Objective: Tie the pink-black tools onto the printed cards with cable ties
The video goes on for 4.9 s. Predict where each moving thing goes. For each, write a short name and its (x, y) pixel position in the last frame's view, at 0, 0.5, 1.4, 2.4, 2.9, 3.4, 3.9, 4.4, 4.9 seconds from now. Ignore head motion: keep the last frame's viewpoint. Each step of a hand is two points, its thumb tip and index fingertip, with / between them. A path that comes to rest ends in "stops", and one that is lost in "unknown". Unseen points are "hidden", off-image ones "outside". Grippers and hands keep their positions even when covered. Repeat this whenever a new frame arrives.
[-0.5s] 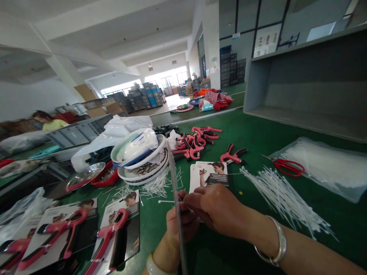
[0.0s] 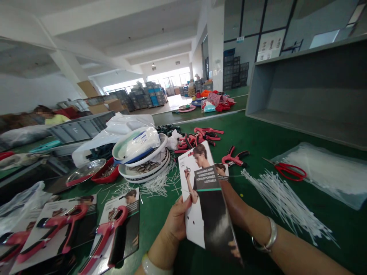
printed black-and-white card: (208, 200) (218, 200) (212, 194) (210, 192) (209, 192) (206, 184) (197, 179) (202, 180) (203, 183)
white cable tie: (227, 176) (222, 179) (215, 182) hidden hidden hidden (195, 164) (196, 168) (195, 170)
white cable tie: hidden hidden hidden (248, 177) (258, 162) (227, 177) (228, 185) (226, 181) (219, 188)
left hand: (192, 199)/(193, 200) (202, 202)/(204, 196) (205, 196)/(203, 188) unknown

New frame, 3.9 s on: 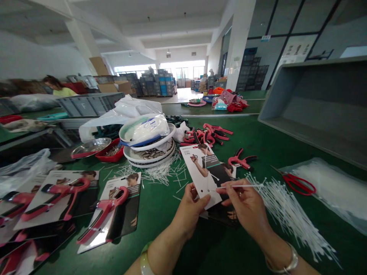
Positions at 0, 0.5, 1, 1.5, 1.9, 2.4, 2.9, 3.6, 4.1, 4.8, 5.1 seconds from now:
printed black-and-white card: (205, 174) (210, 177) (210, 180) (208, 176) (211, 171) (211, 170) (210, 171) (208, 176) (208, 176) (214, 186) (219, 190)
pink-black grip strengthener: (240, 161) (240, 161) (240, 161) (240, 161) (240, 161) (240, 161) (240, 161) (240, 161) (240, 161) (239, 159) (243, 151)
white cable tie: (240, 186) (235, 182) (227, 188) (213, 191) (219, 187) (219, 188) (219, 188) (218, 191) (196, 190) (200, 195) (206, 200)
left hand: (211, 194)/(202, 184) (210, 191)/(209, 189) (211, 198)/(209, 193) (214, 190)/(212, 191) (220, 189)/(219, 194) (221, 190)/(220, 196) (219, 191)/(218, 195) (217, 188)/(214, 192) (208, 188)/(202, 187) (198, 190)/(196, 181) (203, 197)/(197, 186)
right hand: (226, 185)/(227, 187) (221, 186)/(223, 189) (233, 195)/(231, 172) (226, 195)/(219, 184) (228, 190)/(222, 180) (228, 188)/(222, 180) (227, 191)/(221, 182) (226, 193)/(220, 184) (218, 207)/(207, 193) (254, 158)/(249, 158) (252, 150)/(253, 149)

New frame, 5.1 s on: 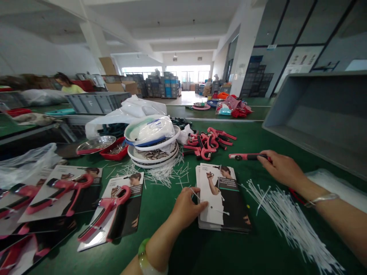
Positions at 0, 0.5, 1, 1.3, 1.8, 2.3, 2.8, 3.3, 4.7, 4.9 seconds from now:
pink-black grip strengthener: (248, 157) (219, 185) (227, 182) (238, 157) (221, 187) (216, 198) (220, 196) stops
white cable tie: hidden hidden hidden hidden hidden hidden (216, 173) (221, 187) stops
white cable tie: (209, 205) (205, 203) (207, 205) (207, 205) (206, 204) (204, 203) (224, 218) stops
left hand: (206, 202)/(199, 190) (206, 203)/(200, 188) (206, 203)/(199, 188) (206, 203)/(199, 188) (205, 203)/(199, 188) (203, 201)/(200, 188) (221, 176)/(218, 173) (219, 185)/(222, 185) (218, 185)/(222, 187) (219, 188)/(223, 185)
right hand: (258, 157)/(258, 155) (225, 193)/(227, 191) (235, 184)/(234, 181) (245, 160)/(246, 156) (229, 194)/(229, 189) (230, 218)/(222, 213) (224, 195)/(220, 196) (222, 189)/(221, 193) (220, 190)/(219, 193) (219, 189)/(221, 193)

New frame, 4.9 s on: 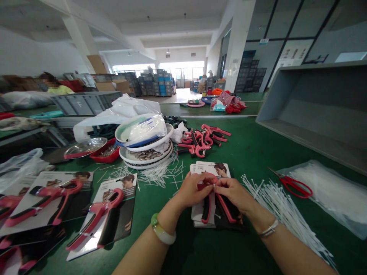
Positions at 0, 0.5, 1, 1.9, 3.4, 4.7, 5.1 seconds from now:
white cable tie: (217, 215) (217, 215) (223, 216) hidden (207, 195) (212, 202) (218, 208)
left hand: (212, 186)/(216, 182) (213, 183)/(217, 186) (211, 194)/(206, 181) (217, 188)/(209, 180) (200, 198)/(206, 196) (211, 204)/(213, 203) (211, 212)/(214, 206)
right hand: (212, 187)/(215, 191) (213, 186)/(211, 186) (217, 181)/(214, 182) (222, 200)/(218, 202) (211, 198)/(210, 189) (217, 200)/(215, 205) (231, 205)/(228, 209)

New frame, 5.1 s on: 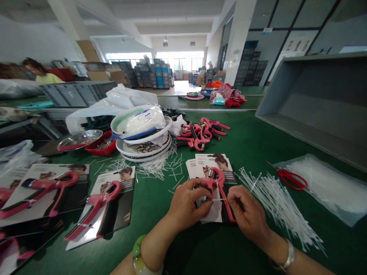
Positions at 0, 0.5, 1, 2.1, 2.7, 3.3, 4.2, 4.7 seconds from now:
printed black-and-white card: (213, 189) (219, 183) (222, 186) (216, 188) (214, 186) (217, 188) stops
red-handled scissors: (290, 178) (290, 178) (290, 178) (290, 178) (282, 174) (248, 204) (250, 201) (248, 196)
white cable tie: (217, 199) (211, 199) (215, 192) (216, 201) (222, 205) stops
left hand: (211, 203)/(214, 198) (205, 200)/(208, 190) (212, 197)/(217, 197) (207, 201)/(205, 190) (213, 198)/(216, 195) (215, 193)/(215, 196) stops
right hand: (230, 197)/(228, 201) (221, 202)/(219, 209) (221, 189)/(220, 194) (268, 183)/(259, 182) (290, 179)/(285, 176) (249, 212)/(240, 195) (241, 197)/(241, 202) (237, 207)/(241, 204)

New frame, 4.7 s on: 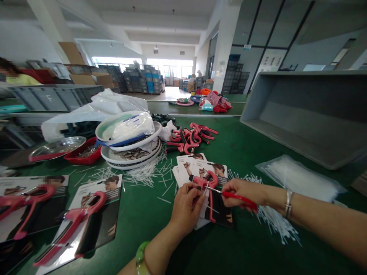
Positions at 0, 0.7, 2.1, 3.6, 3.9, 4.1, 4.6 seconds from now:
printed black-and-white card: (206, 192) (208, 194) (202, 197) hidden (82, 221) (82, 215) (77, 218)
pink-black grip strengthener: (205, 188) (207, 190) (195, 193) hidden (66, 223) (68, 218) (60, 220)
red-handled scissors: (232, 196) (232, 193) (215, 195) (283, 174) (281, 174) (288, 179) (288, 179)
white cable tie: (211, 209) (207, 214) (198, 199) hidden hidden hidden hidden
printed black-and-white card: (190, 163) (190, 163) (190, 163) (190, 163) (190, 163) (190, 163) (202, 177)
left hand: (202, 197)/(203, 199) (200, 201)/(204, 203) (196, 194)/(192, 194) unknown
right hand: (224, 207)/(227, 204) (221, 204)/(229, 203) (213, 213)/(210, 199) (282, 177)/(281, 178) (279, 177)/(276, 179) (253, 179)/(245, 177) (256, 173)/(254, 177)

